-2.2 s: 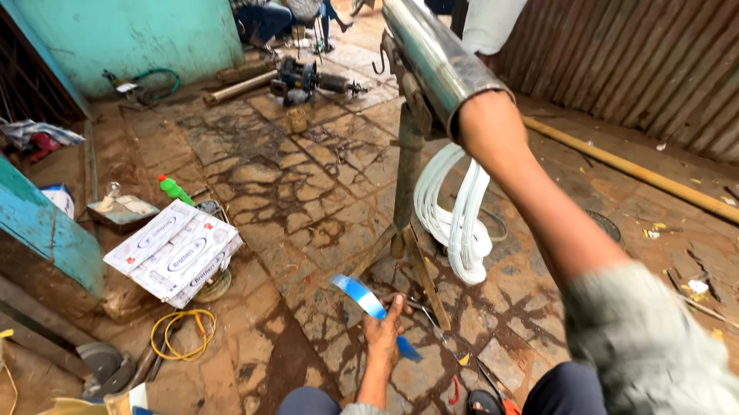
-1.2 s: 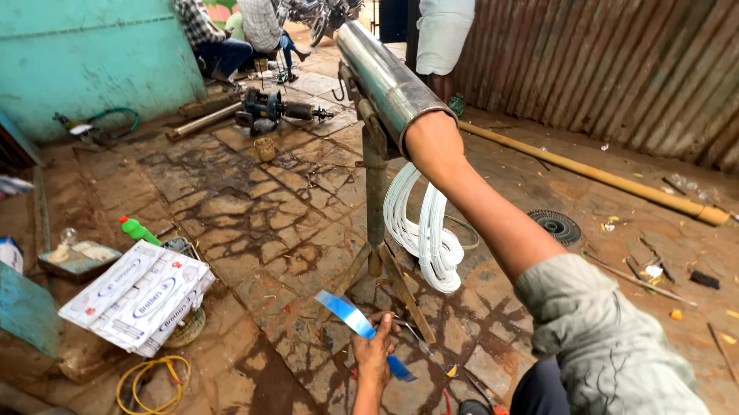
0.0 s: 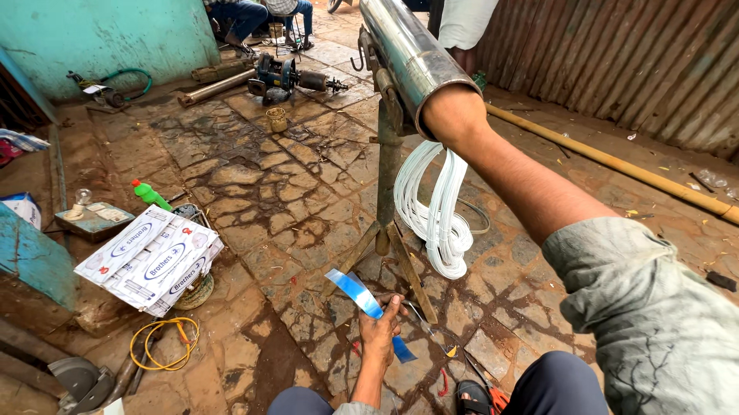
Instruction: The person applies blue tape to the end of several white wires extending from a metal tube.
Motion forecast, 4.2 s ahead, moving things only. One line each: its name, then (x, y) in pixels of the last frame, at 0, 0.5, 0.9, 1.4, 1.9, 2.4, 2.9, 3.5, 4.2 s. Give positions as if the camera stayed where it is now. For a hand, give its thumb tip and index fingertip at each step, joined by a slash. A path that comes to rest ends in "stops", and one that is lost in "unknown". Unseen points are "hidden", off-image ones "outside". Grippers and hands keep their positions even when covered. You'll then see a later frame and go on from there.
bunch of blue plastic strips: (369, 304) (377, 320) (384, 321) (398, 302) (412, 317) (403, 302) (390, 307) (383, 303) (354, 308)
translucent blue plastic strip: hidden hidden hidden (417, 285) (454, 310) (436, 322) (427, 309) (425, 306) (491, 215)
left hand: (397, 298)/(399, 299) (372, 306)/(382, 292) (378, 303)/(389, 291) (421, 303)/(423, 317) (442, 324)/(436, 334) (428, 312)/(418, 313) (424, 311)/(417, 301) (420, 312)/(418, 308) (380, 297)/(384, 293)
right hand: (430, 105)/(425, 99) (451, 115)/(477, 80) (459, 115)/(456, 77) (429, 309)/(423, 304) (454, 304)/(446, 303) (431, 329)/(438, 313) (434, 320)/(432, 312) (433, 312)/(437, 307) (445, 111)/(451, 108)

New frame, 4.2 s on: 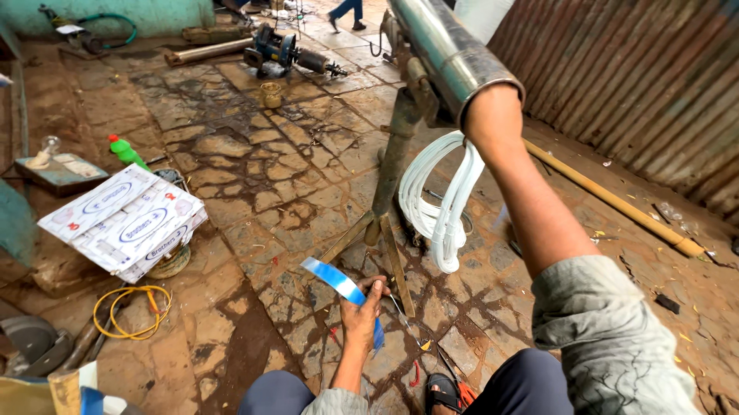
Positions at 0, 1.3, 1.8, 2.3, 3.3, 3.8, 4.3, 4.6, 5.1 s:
bunch of blue plastic strips: (351, 292) (354, 291) (356, 284) (363, 286) (363, 286) (362, 290) (360, 290) (362, 312) (381, 294)
translucent blue plastic strip: (501, 217) hidden (501, 181) hidden hidden hidden hidden hidden hidden
left hand: (379, 284)/(383, 280) (385, 283)/(388, 284) (384, 279)/(387, 278) (391, 278)/(394, 280) (391, 280)/(395, 282) (391, 283)/(393, 285) (390, 285)/(391, 286) (374, 310)/(395, 312) (406, 295)/(411, 293)
right hand: (474, 107)/(480, 104) (469, 108)/(472, 106) (475, 118)/(479, 115) (475, 112)/(479, 108) (462, 106)/(464, 104) (461, 111)/(460, 97) (457, 111)/(459, 110) (454, 130)/(453, 120) (411, 287)/(420, 267)

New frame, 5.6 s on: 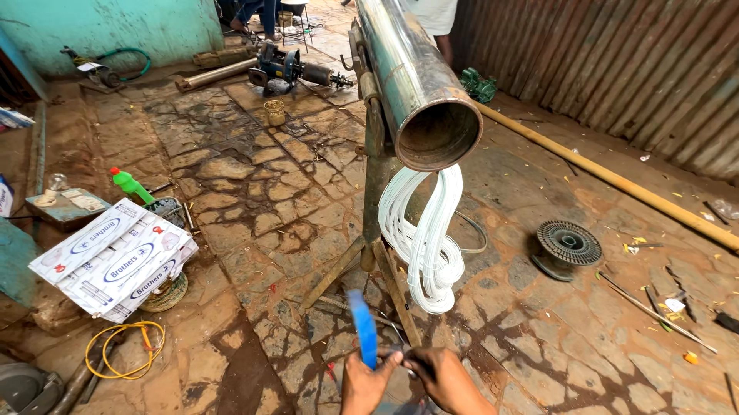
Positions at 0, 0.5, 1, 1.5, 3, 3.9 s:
bunch of blue plastic strips: (367, 338) (367, 345) (361, 343) (313, 346) (309, 353) (357, 346)
translucent blue plastic strip: (404, 364) (409, 355) (404, 363) hidden (468, 259) (392, 374)
left hand: (397, 354)/(393, 353) (401, 361)/(401, 353) (398, 367)/(394, 362) (348, 340)/(350, 334) (343, 342)/(346, 339) (389, 373)/(387, 366)
right hand: (409, 361)/(410, 359) (414, 363)/(413, 351) (409, 376)/(409, 361) (428, 148)/(440, 145) (420, 128)/(431, 124) (401, 380)/(405, 369)

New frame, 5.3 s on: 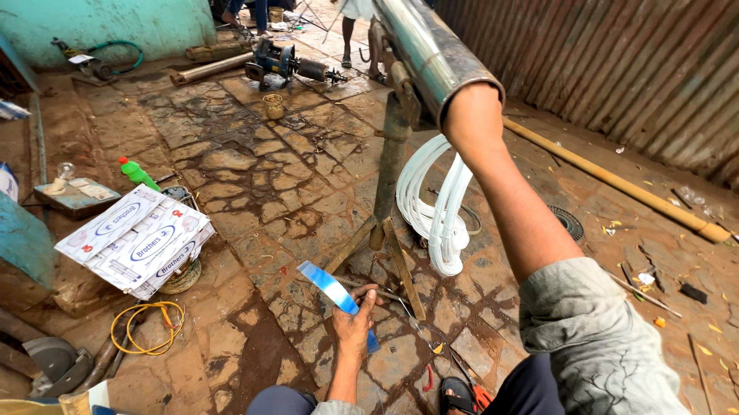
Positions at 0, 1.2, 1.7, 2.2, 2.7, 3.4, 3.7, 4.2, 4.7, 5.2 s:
translucent blue plastic strip: hidden (492, 212) (478, 203) (492, 186) hidden hidden hidden hidden hidden hidden

